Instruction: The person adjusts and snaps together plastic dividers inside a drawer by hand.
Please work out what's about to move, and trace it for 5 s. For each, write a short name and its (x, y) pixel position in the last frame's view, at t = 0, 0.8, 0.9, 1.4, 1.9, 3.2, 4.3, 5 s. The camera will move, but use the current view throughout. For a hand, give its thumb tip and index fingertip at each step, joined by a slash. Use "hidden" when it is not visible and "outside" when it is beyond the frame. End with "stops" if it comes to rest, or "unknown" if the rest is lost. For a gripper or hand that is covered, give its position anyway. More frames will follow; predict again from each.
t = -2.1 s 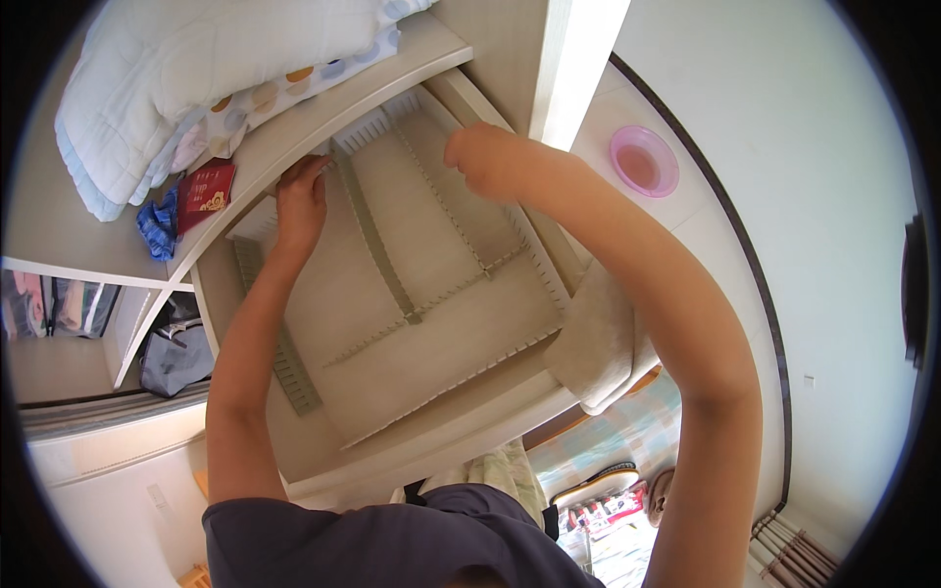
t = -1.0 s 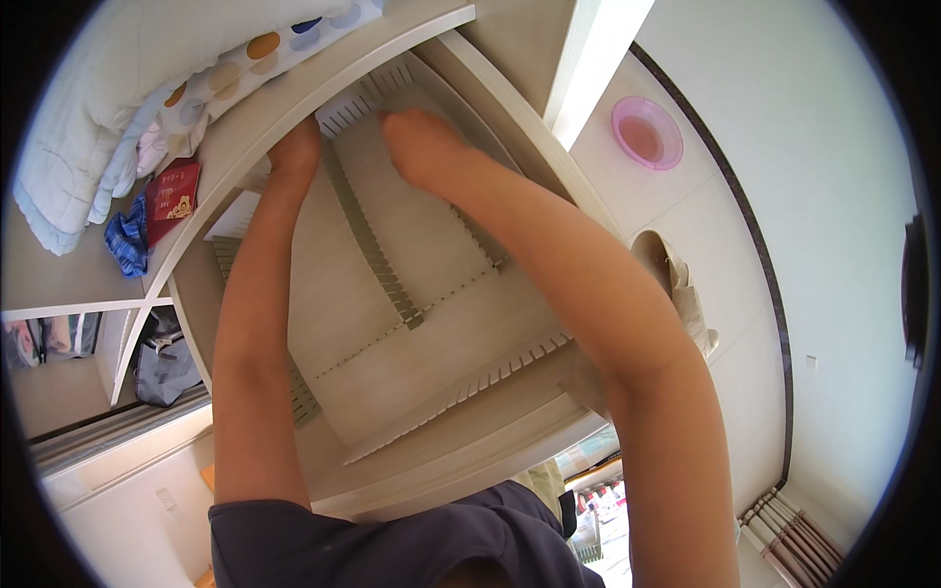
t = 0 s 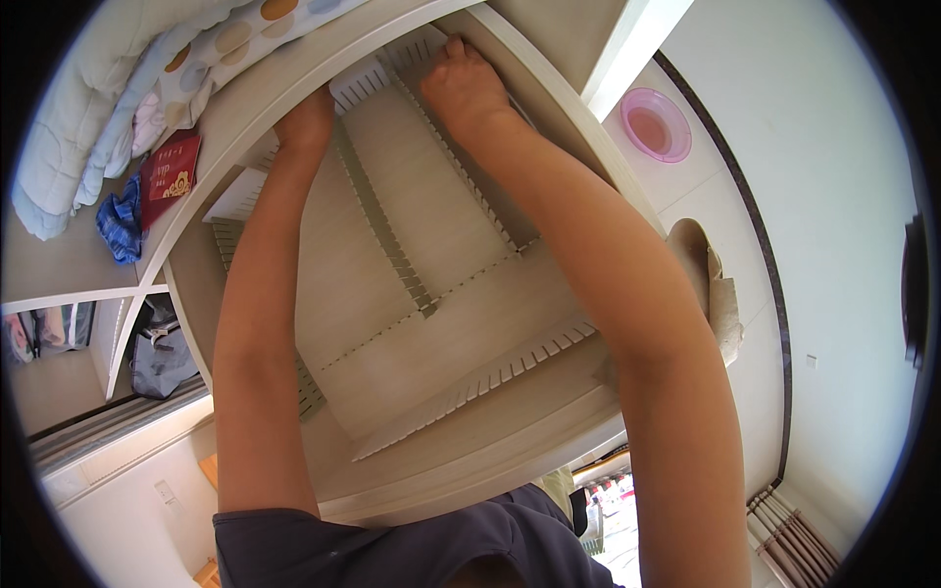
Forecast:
left hand: (329, 75)/(313, 62) (332, 77)/(317, 62) (333, 79)/(317, 63) (390, 309)/(357, 312) (393, 335)/(381, 334) (305, 104)/(290, 100) (291, 114)/(286, 98) (290, 111)/(289, 101)
right hand: (455, 92)/(451, 76) (418, 124)/(439, 114) (414, 121)/(441, 117) (466, 106)/(471, 108) (451, 92)/(444, 88) (348, 126)/(340, 123) (354, 127)/(345, 114) (355, 127)/(344, 115)

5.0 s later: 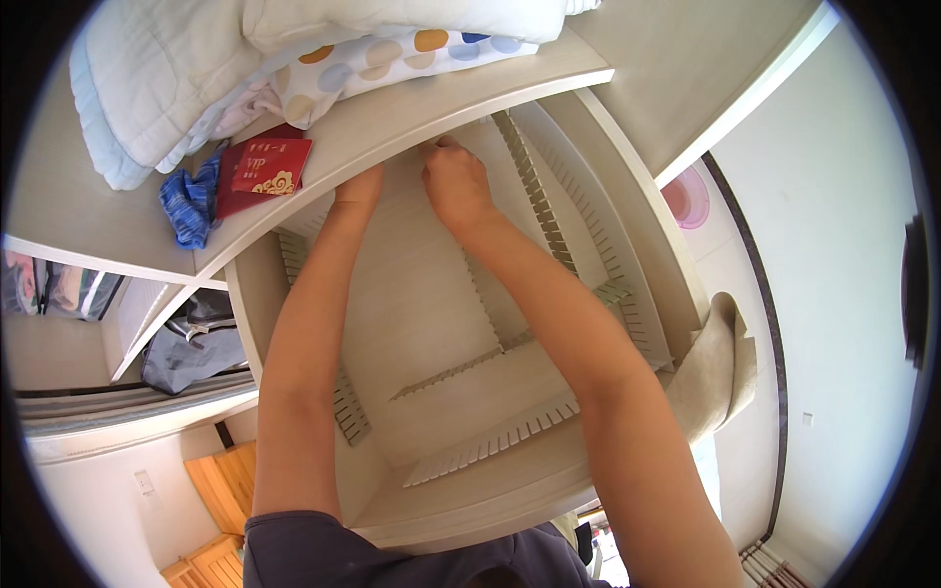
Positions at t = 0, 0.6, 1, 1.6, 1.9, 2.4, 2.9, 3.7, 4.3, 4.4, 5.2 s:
interlocked slotted plastic divider grid: (493, 291) (491, 294) (487, 291) (495, 281) (500, 272) (500, 268) (491, 270) (494, 270) (490, 267) stops
left hand: (373, 138)/(372, 127) (375, 136)/(374, 126) (381, 142)/(375, 134) (370, 169)/(390, 134) (425, 286)/(430, 260) (452, 358)/(447, 354) (457, 356)/(454, 350) (484, 344)/(476, 337) (483, 339)/(471, 333) (486, 340)/(473, 334) (488, 341)/(481, 332)
right hand: (437, 168)/(426, 154) (430, 172)/(420, 155) (426, 172)/(420, 166) (466, 143)/(477, 139) (532, 198)/(548, 186) (532, 196)/(542, 187) (530, 313)/(523, 310) (541, 239)/(525, 235) (550, 257)/(543, 259) (552, 257)/(544, 259) (528, 309)/(523, 303)

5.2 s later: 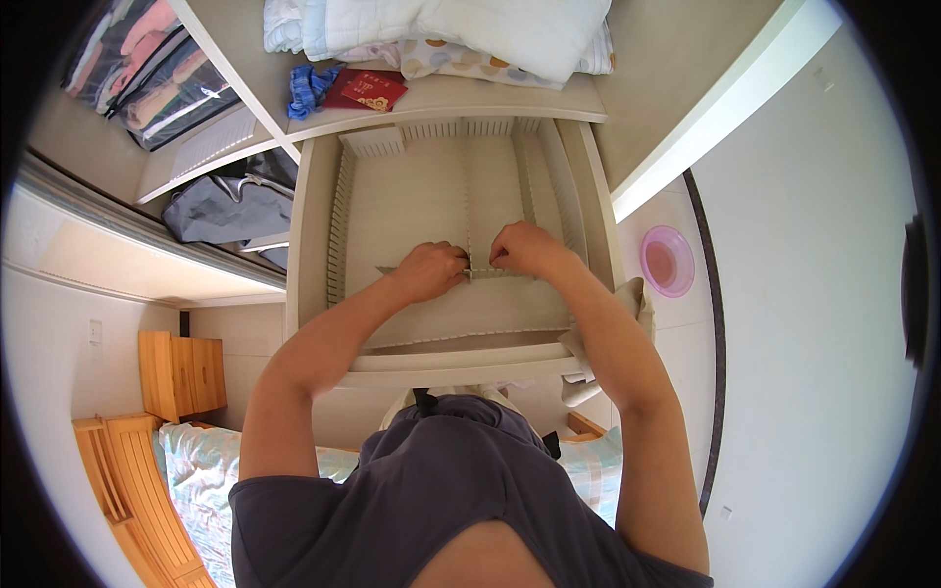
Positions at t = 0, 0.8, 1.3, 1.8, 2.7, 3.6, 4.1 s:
short white slotted divider piece: (373, 141) (373, 141) (368, 143) (362, 157) hidden hidden hidden
left hand: (461, 279)/(458, 272) (436, 234)/(429, 222) (387, 168)/(383, 140) (405, 192)/(406, 175) (510, 448)/(519, 452) (399, 499)/(409, 499) (418, 478)/(435, 479)
right hand: (499, 264)/(497, 261) (500, 254)/(498, 249) (510, 254)/(508, 252) (519, 239)/(516, 241) (520, 473)/(527, 464) (429, 542)/(433, 539) (444, 547)/(457, 552)

